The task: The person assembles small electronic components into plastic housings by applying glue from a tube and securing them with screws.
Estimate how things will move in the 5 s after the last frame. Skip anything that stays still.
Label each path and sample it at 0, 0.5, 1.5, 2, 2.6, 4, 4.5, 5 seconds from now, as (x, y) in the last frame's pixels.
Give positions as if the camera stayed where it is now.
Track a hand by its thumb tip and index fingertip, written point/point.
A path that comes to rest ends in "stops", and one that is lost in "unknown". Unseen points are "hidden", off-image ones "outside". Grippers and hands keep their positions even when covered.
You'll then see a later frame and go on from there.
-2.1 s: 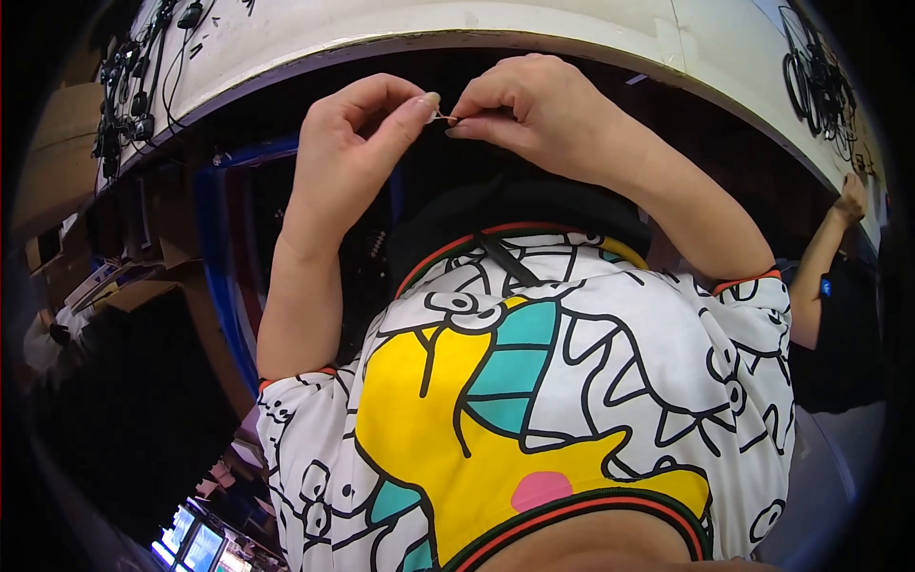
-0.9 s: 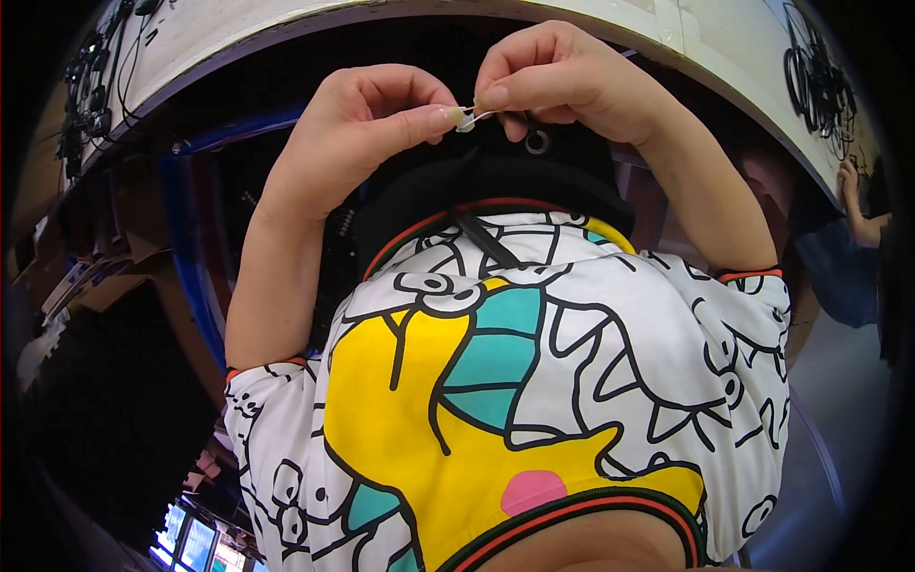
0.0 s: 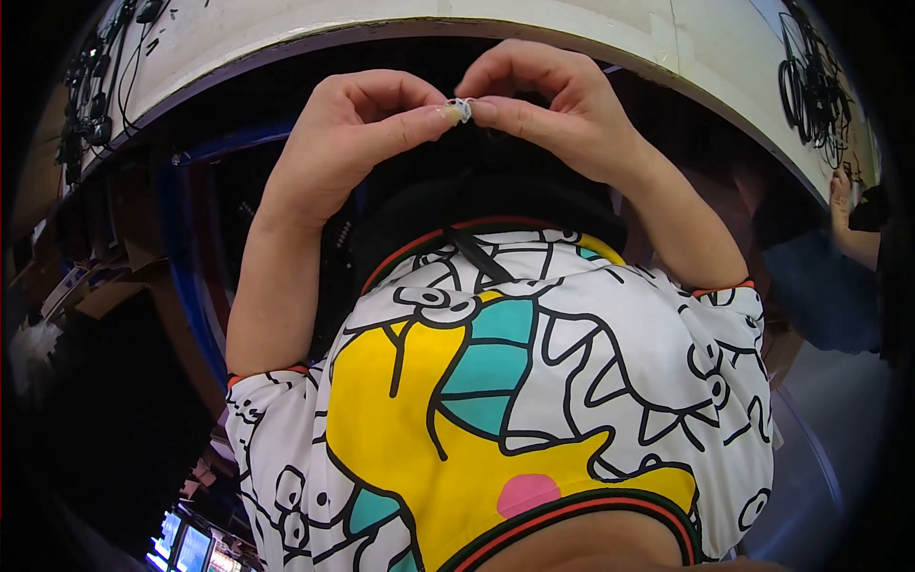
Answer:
black gooseneck lamp with cord: hidden hidden (416, 47) (286, 4) (354, 98) (385, 91) (408, 110) (414, 113)
small round LED board on wires: (459, 110) (453, 78) (533, 93) hidden hidden (517, 108) hidden hidden
white glue tube: hidden hidden hidden outside (444, 85) (649, 73) (639, 156) (604, 165)
left hand: (448, 118)/(448, 117) (436, 81)/(447, 92) (423, 54)/(441, 23) outside (430, 93)/(425, 60) (392, 111)/(392, 61) (487, 113)/(462, 114) (472, 117)/(476, 96)
right hand: (480, 122)/(469, 113) (490, 106)/(481, 90) (515, 84)/(522, 69) outside (438, 71)/(458, 69) outside/(591, 52) (566, 67)/(604, 150) (527, 88)/(553, 160)

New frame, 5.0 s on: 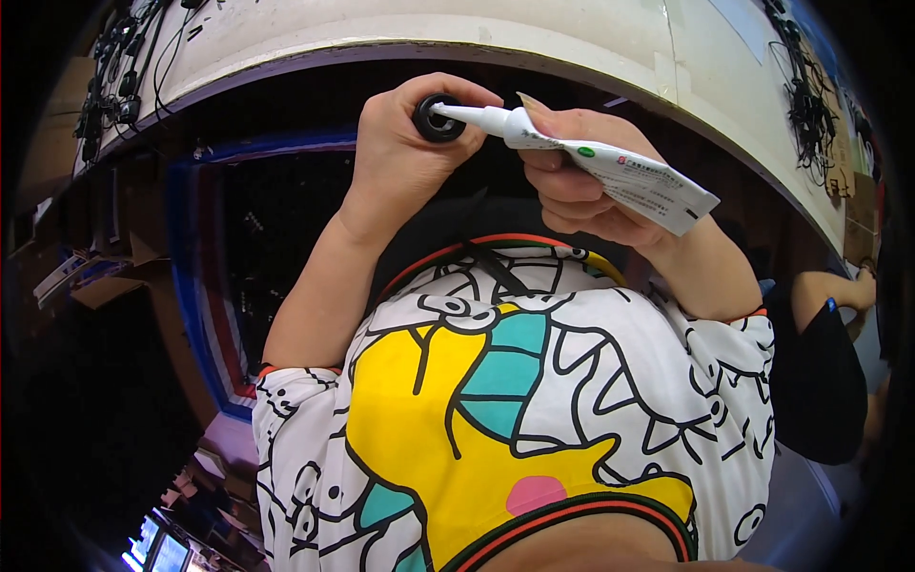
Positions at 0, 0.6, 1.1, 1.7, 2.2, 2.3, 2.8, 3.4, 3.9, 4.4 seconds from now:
black gooseneck lamp with cord: (437, 119) (438, 111) (459, 69) (472, 27) outside (416, 1) (489, 40) outside (324, 45) outside
small round LED board on wires: hidden hidden (571, 132) outside outside outside (489, 42) outside (324, 45) outside
white glue tube: (608, 164) (588, 143) (715, 79) (716, 4) stops
left hand: (490, 126)/(494, 107) (488, 121)/(484, 94) (511, 94)/(503, 62) (491, 58)/(497, 3) (430, 22)/outside (455, 31)/outside (519, 90)/(509, 12) (382, 6)/outside (304, 67)/(356, 22) (429, 15)/(448, 1)
right hand: (542, 97)/(563, 161) (497, 106)/(514, 133) (659, 25)/(649, 68) (597, 155)/(577, 142) (471, 203)/(448, 177) (476, 178)/(467, 172) (486, 150)/(477, 155) outside outside outside

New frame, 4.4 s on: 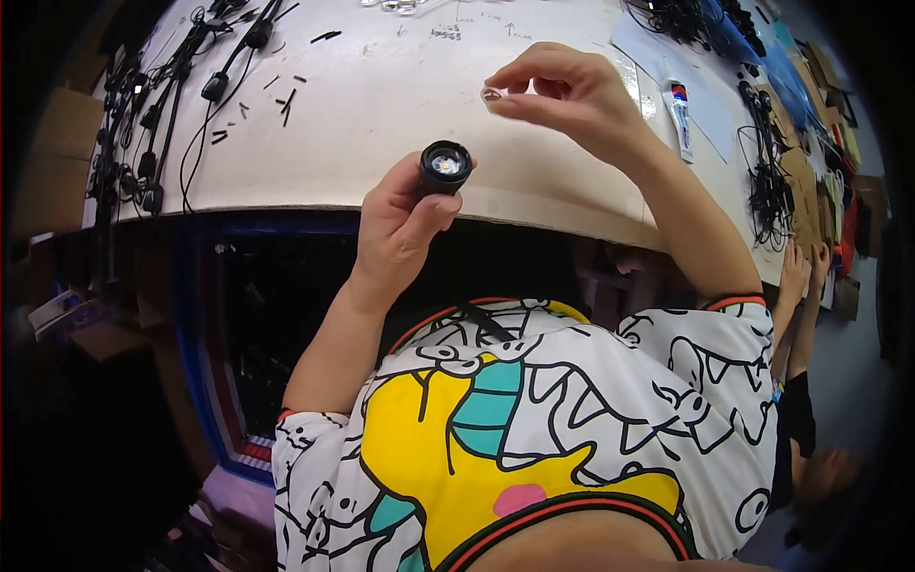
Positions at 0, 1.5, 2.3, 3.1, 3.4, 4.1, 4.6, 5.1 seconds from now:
black gooseneck lamp with cord: (445, 164) (430, 174) (420, 266) (404, 245) (439, 240) (485, 251) (427, 331) (418, 321)
small clear lens: (490, 96) (422, 179) (417, 234) (418, 212) (454, 196) hidden hidden hidden
black ring cap: hidden outside hidden (520, 132) (520, 132) (502, 216) (514, 266) (495, 268)
black ring cap: hidden outside (563, 47) stops
left hand: (457, 196)/(466, 168) (439, 211)/(450, 176) (429, 275)/(442, 222) (422, 251)/(438, 206) (450, 239)/(463, 194) (487, 242)/(498, 214) (507, 282)/(520, 254) (497, 276)/(508, 247)
right hand: (504, 111)/(496, 92) outside (565, 101)/(537, 84) (522, 94)/(533, 74) (535, 119)/(529, 77) (523, 227)/(510, 189) (536, 272)/(502, 247) (526, 270)/(487, 243)

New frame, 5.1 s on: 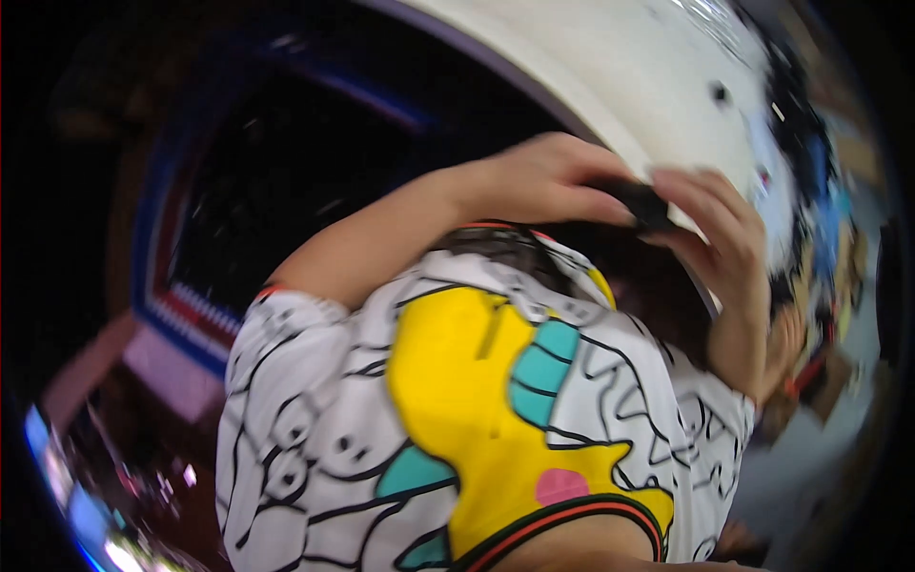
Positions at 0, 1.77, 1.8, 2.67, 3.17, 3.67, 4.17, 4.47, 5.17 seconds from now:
black gooseneck lamp with cord: (626, 197) (629, 150) (631, 147) (709, 279) (753, 314) (765, 316) stops
black ring cap: (650, 209) (694, 172) (695, 172) hidden hidden hidden hidden hidden hidden
left hand: (621, 223)/(632, 204) (627, 176)/(627, 158) (628, 167)/(622, 152) (655, 51)/(664, 39) (555, 42)/(565, 30) outside unknown
right hand: (660, 231)/(661, 180) (674, 197)/(689, 173) (672, 193)/(687, 169) (747, 361)/(755, 349) (791, 291)/(788, 298) (667, 127)/(679, 111) (675, 127)/(678, 115) (683, 119)/(686, 105) (647, 172)/(645, 164)

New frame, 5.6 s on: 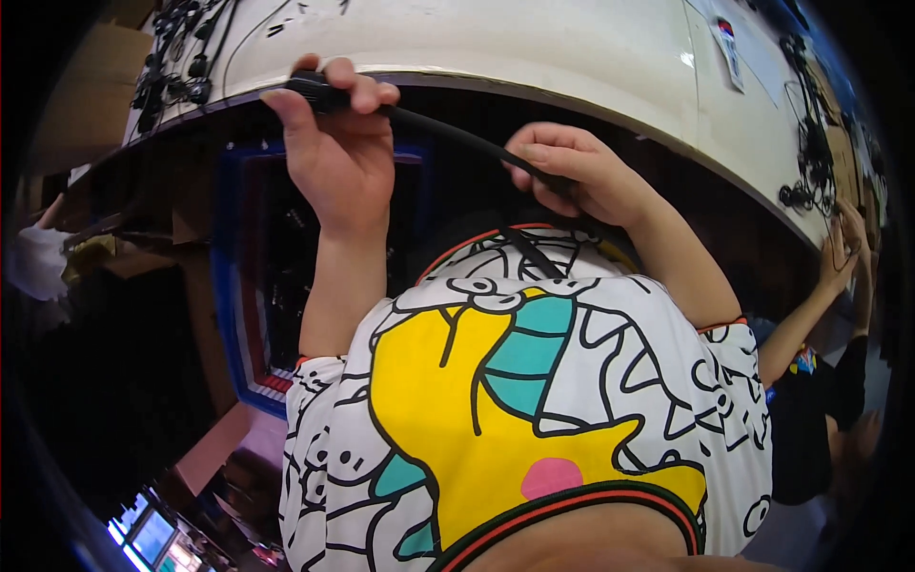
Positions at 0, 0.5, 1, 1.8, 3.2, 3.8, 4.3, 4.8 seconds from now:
black gooseneck lamp with cord: (320, 92) (390, 67) (287, 64) (566, 124) (589, 158) hidden hidden hidden
small round LED board on wires: hidden hidden hidden (611, 80) (580, 132) (497, 110) (498, 134) (504, 138)
left hand: (255, 111)/(314, 62) (326, 75)/(383, 28) (273, 89)/(313, 27) (527, 137)/(520, 66) (557, 179)/(558, 161) (484, 128)/(471, 91) (489, 139)/(495, 135) (493, 143)/(495, 140)
right hand: (525, 165)/(517, 171) (541, 180)/(543, 182) (536, 182)/(527, 173) (558, 143)/(545, 90) (569, 141)/(560, 130) (520, 126)/(528, 135) (522, 141)/(529, 145) (525, 135)/(525, 150)

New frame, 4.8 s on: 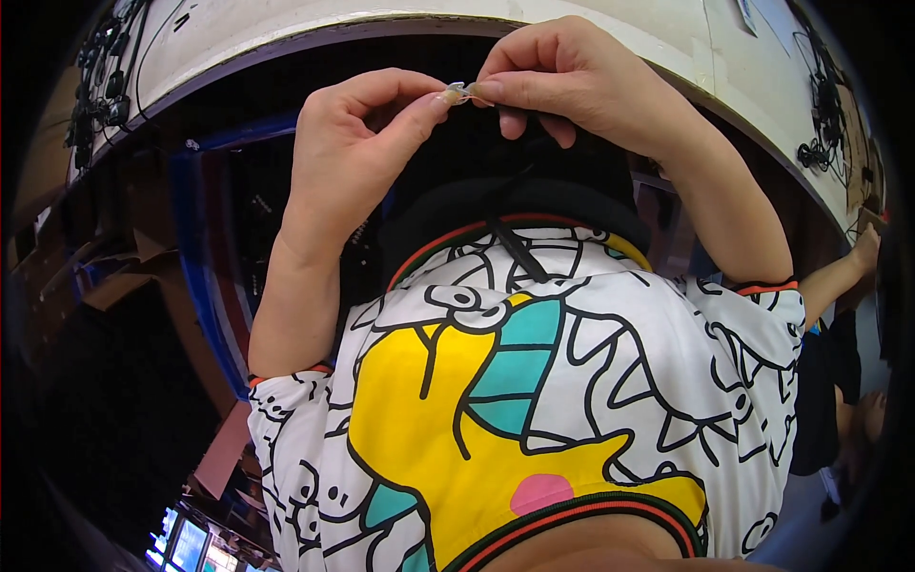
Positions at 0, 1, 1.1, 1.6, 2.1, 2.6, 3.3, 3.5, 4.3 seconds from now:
small round LED board on wires: (456, 92) (452, 89) (455, 88) (467, 92) (479, 105) (486, 91) (489, 81) (493, 73) (699, 63)
left hand: (442, 100)/(447, 96) (435, 103)/(434, 96) (436, 102)/(436, 95) (451, 107)/(454, 101) (463, 114)/(472, 99) (457, 90)/(481, 91) (473, 87)/(485, 88) (468, 77)/(486, 82) (538, 86)/(531, 30)
right hand: (480, 83)/(486, 103) (486, 96)/(484, 125) (488, 101)/(484, 124) (497, 83)/(493, 99) (511, 87)/(504, 107) (530, 86)/(510, 68) (539, 101)/(524, 86) (538, 96)/(526, 83) (613, 44)/(599, 25)

